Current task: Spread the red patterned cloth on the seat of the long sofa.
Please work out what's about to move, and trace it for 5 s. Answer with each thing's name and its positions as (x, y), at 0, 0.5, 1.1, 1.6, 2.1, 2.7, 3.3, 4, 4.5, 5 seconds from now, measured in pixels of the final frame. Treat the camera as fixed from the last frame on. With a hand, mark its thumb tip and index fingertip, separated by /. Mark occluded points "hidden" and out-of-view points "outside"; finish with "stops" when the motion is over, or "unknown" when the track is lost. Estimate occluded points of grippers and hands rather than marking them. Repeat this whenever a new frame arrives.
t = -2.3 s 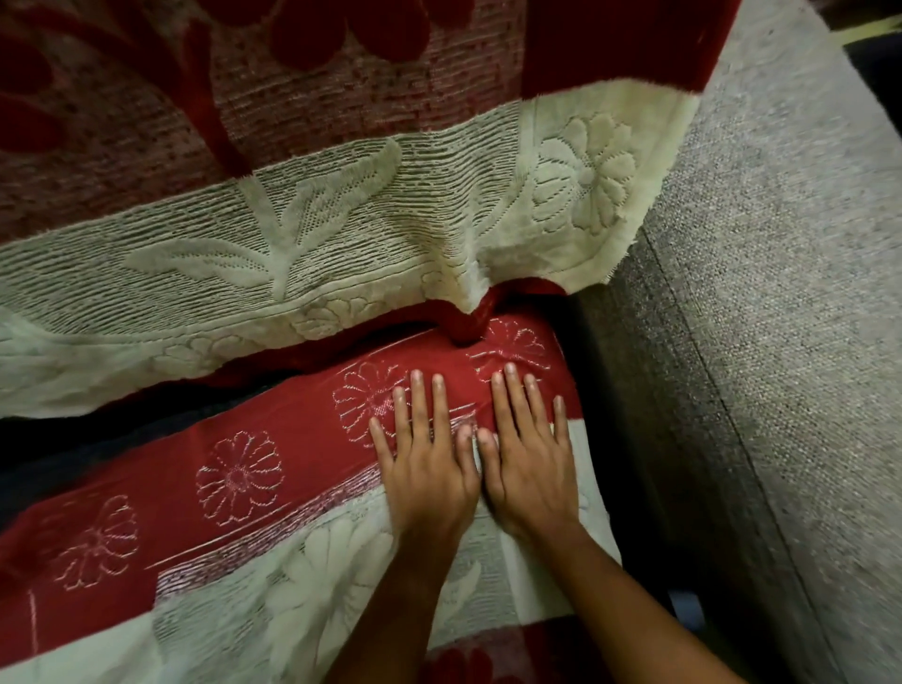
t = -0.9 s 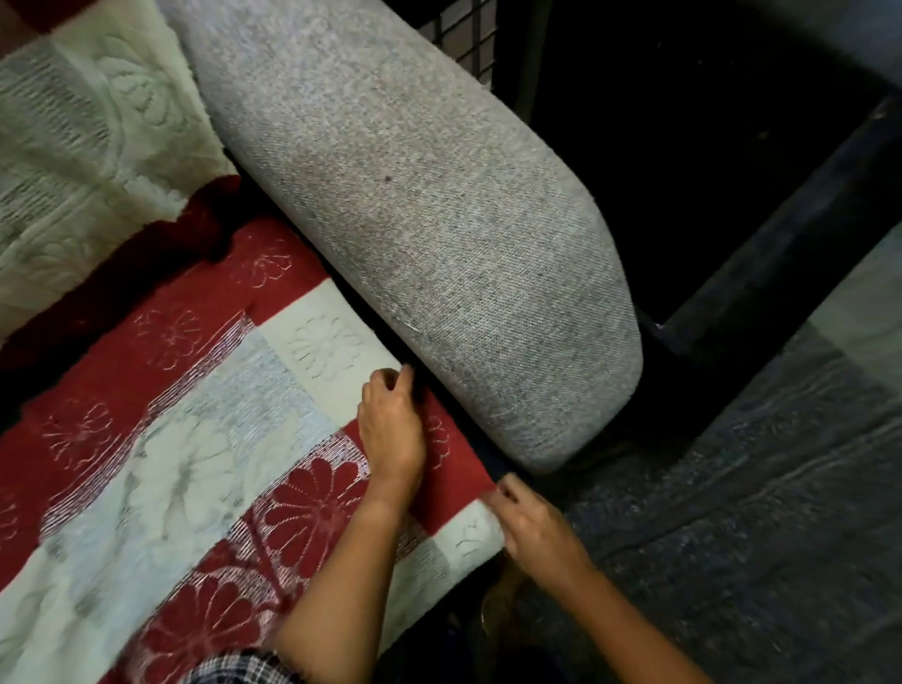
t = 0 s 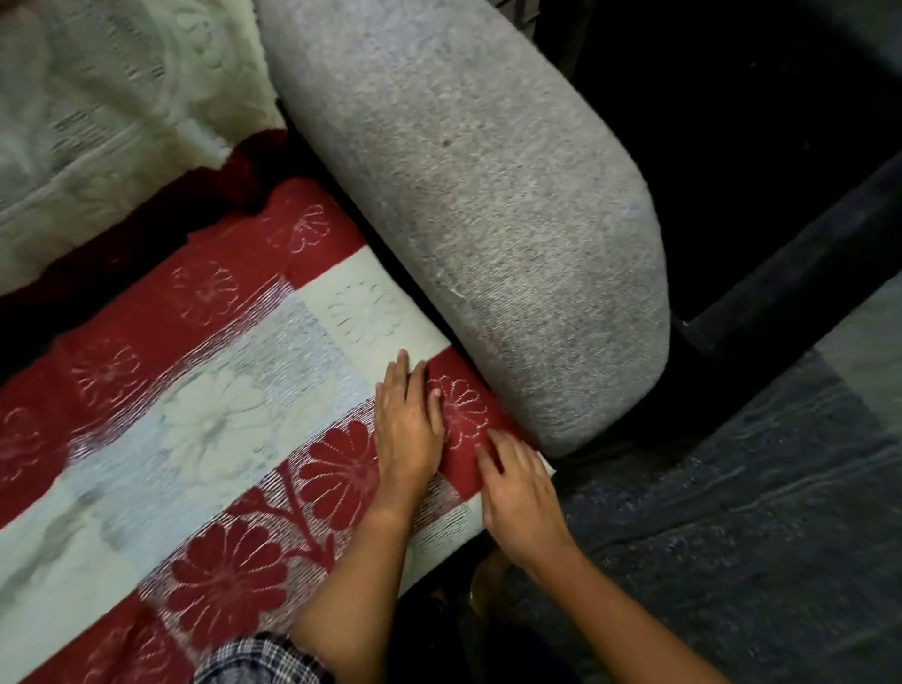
red and white floral cloth: (218, 451) (125, 524) outside outside outside outside outside outside outside outside
left hand: (429, 389)/(413, 361) (236, 481)/(223, 453) outside outside outside outside outside outside outside outside
right hand: (487, 502)/(478, 455) (315, 522)/(287, 465) (7, 565)/outside outside outside outside outside outside outside outside

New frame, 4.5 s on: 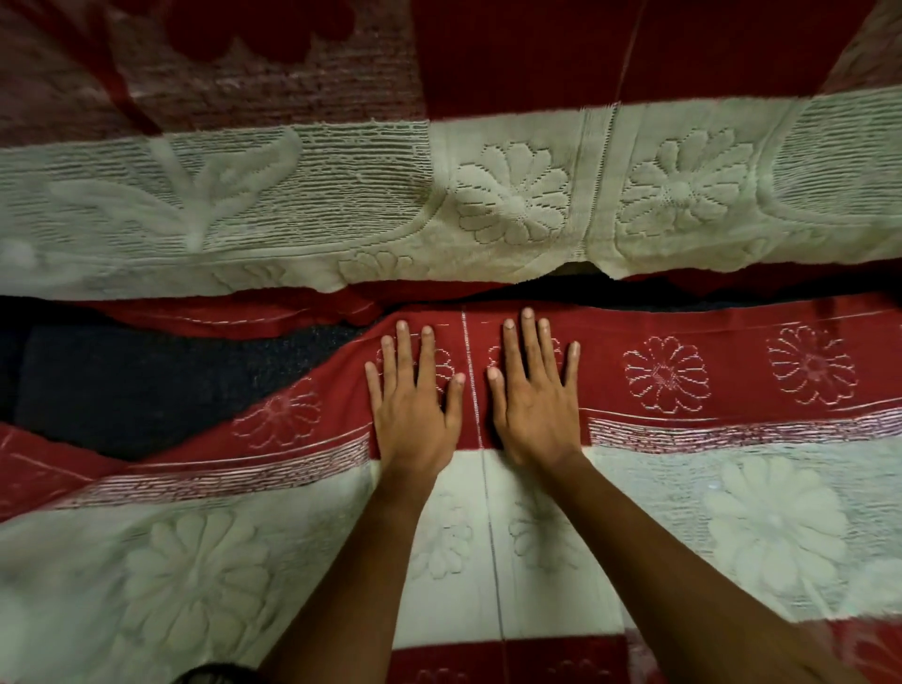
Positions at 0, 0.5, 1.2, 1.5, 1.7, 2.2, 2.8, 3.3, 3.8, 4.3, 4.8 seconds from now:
red and white floral cloth: (465, 508) (242, 551) (72, 584) (50, 575) (73, 566) (71, 534) (123, 520) (191, 518) (252, 500) (289, 517) (413, 499)
left hand: (460, 372)/(424, 327) (169, 452)/(198, 401) (9, 399)/(26, 401) outside outside outside (97, 353)/(109, 319) (208, 401)/(215, 363) (254, 372)/(240, 320) (295, 415)/(281, 374) (432, 402)/(413, 355)
right hand: (497, 366)/(517, 318) (288, 425)/(311, 385) (130, 442)/(166, 415) (130, 386)/(104, 320) (161, 384)/(151, 332) (215, 355)/(201, 336) (227, 384)/(222, 340) (265, 387)/(311, 350) (294, 365)/(320, 316) (338, 399)/(367, 351) (470, 390)/(493, 343)

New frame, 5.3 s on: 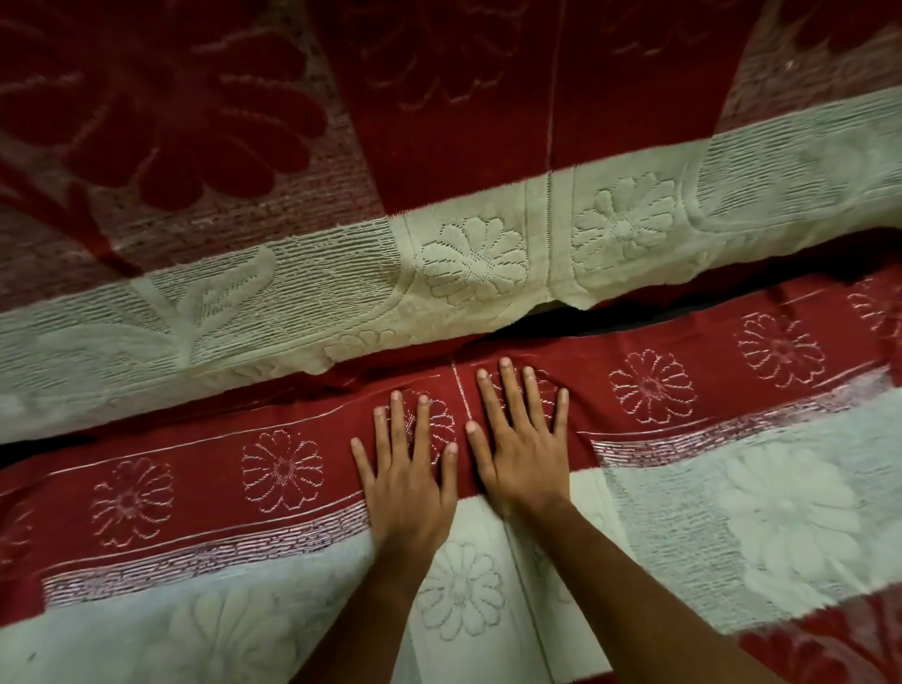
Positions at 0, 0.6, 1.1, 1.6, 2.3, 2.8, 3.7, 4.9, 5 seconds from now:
red and white floral cloth: (472, 536) (629, 514) (737, 475) (747, 456) (766, 459) (778, 404) (859, 441) (721, 548) (688, 570)
left hand: (449, 439)/(415, 397) (626, 415)/(596, 370) (703, 386)/(657, 343) (706, 369)/(666, 329) (774, 359)/(718, 313) (879, 351)/(833, 300) outside outside/(846, 647) outside/(806, 667)
right hand: (474, 421)/(488, 368) (653, 391)/(661, 347) (729, 357)/(734, 311) (732, 358)/(732, 311) (760, 362)/(756, 321) (891, 332)/(898, 289) outside outside outside

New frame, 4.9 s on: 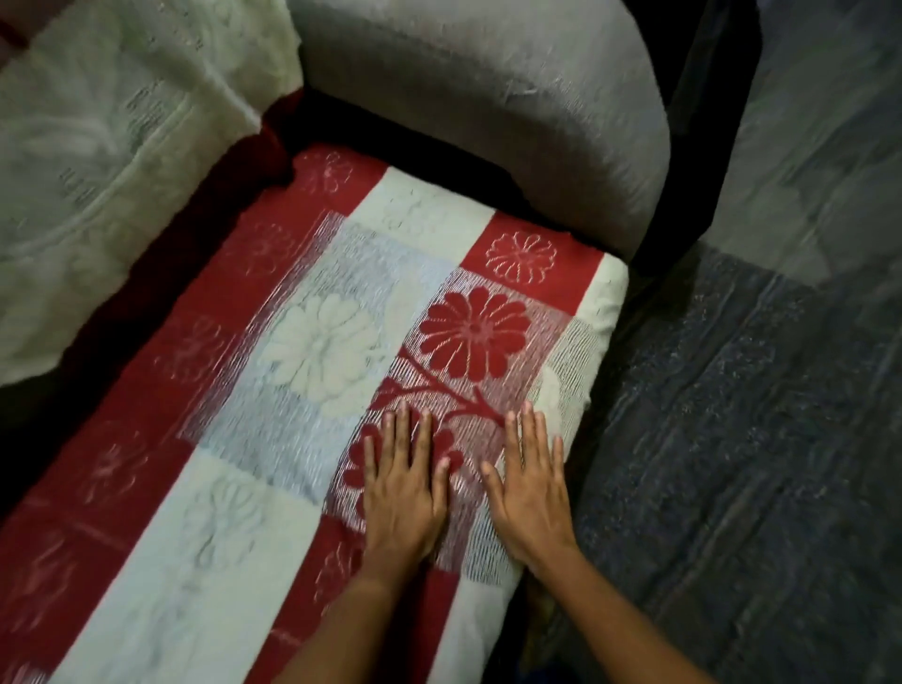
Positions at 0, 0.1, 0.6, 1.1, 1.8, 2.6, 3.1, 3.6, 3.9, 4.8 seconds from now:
red and white floral cloth: (282, 437) (269, 474) outside outside outside outside outside outside outside outside
left hand: (441, 453)/(419, 409) (429, 494)/(406, 446) outside outside outside outside outside outside outside outside
right hand: (486, 458)/(514, 410) (465, 501)/(490, 445) outside outside outside outside outside outside outside outside

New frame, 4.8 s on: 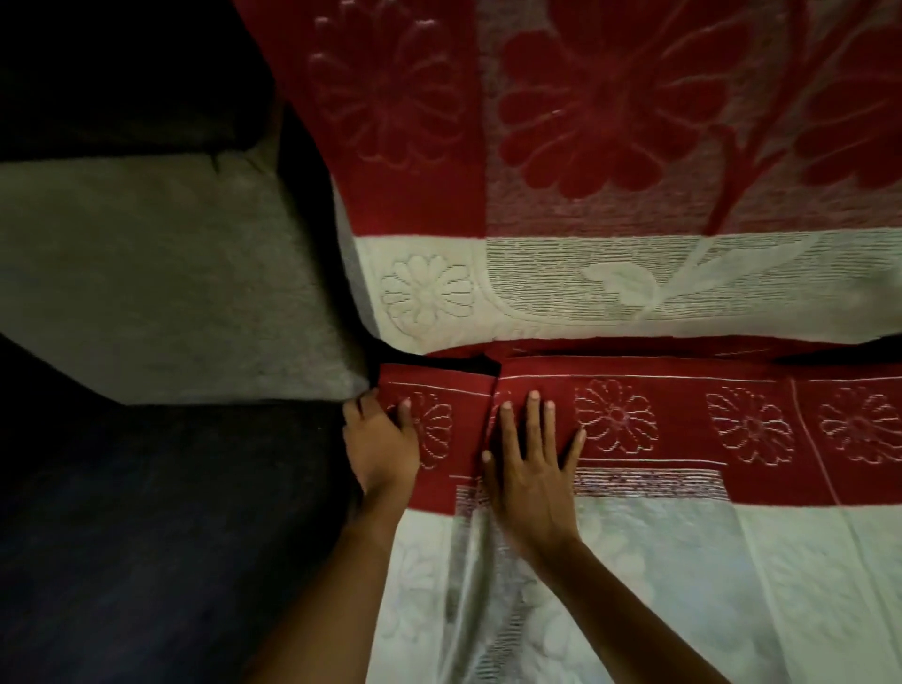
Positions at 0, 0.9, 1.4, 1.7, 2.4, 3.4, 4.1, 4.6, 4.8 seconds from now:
red and white floral cloth: (648, 522) (586, 525) (601, 570) (621, 618) outside outside outside outside outside
left hand: (401, 401)/(372, 388) (422, 430)/(403, 392) (390, 510)/(363, 470) (405, 547)/(388, 492) outside outside outside outside outside
right hand: (488, 447)/(509, 409) (457, 435)/(472, 390) (449, 481)/(478, 436) (445, 580)/(474, 521) outside outside outside outside outside

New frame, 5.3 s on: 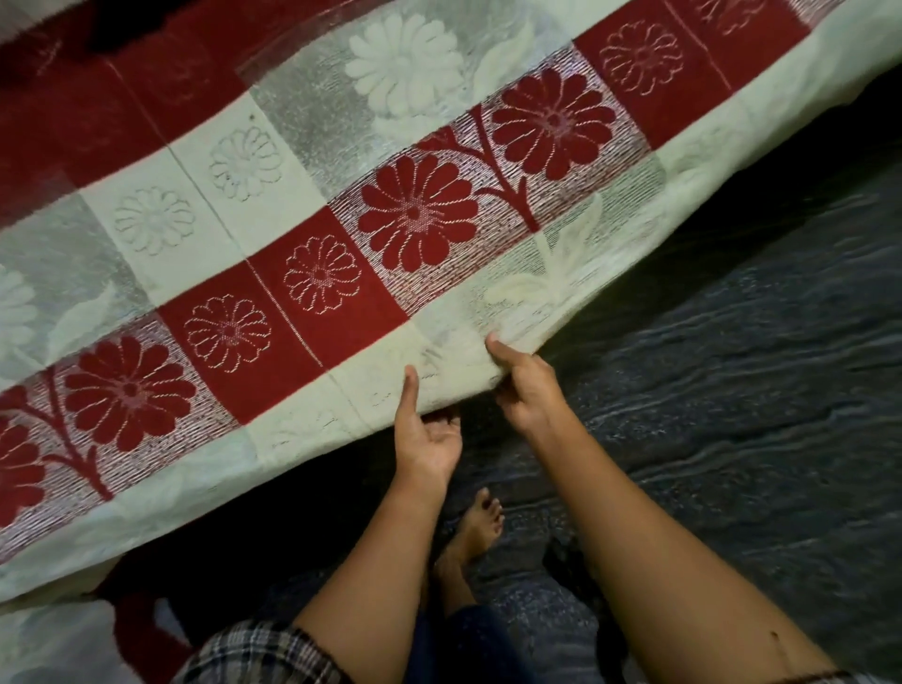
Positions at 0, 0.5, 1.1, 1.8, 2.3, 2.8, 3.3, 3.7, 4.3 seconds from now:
red and white floral cloth: (359, 212) (425, 170) (515, 93) outside outside outside outside outside outside
left hand: (432, 364)/(437, 364) (559, 333)/(564, 333) (675, 256)/(667, 270) (780, 169)/(757, 185) outside/(885, 93) outside outside outside outside
right hand: (481, 347)/(489, 338) (569, 337)/(569, 329) (693, 266)/(681, 262) (870, 80)/(839, 93) outside outside outside outside outside

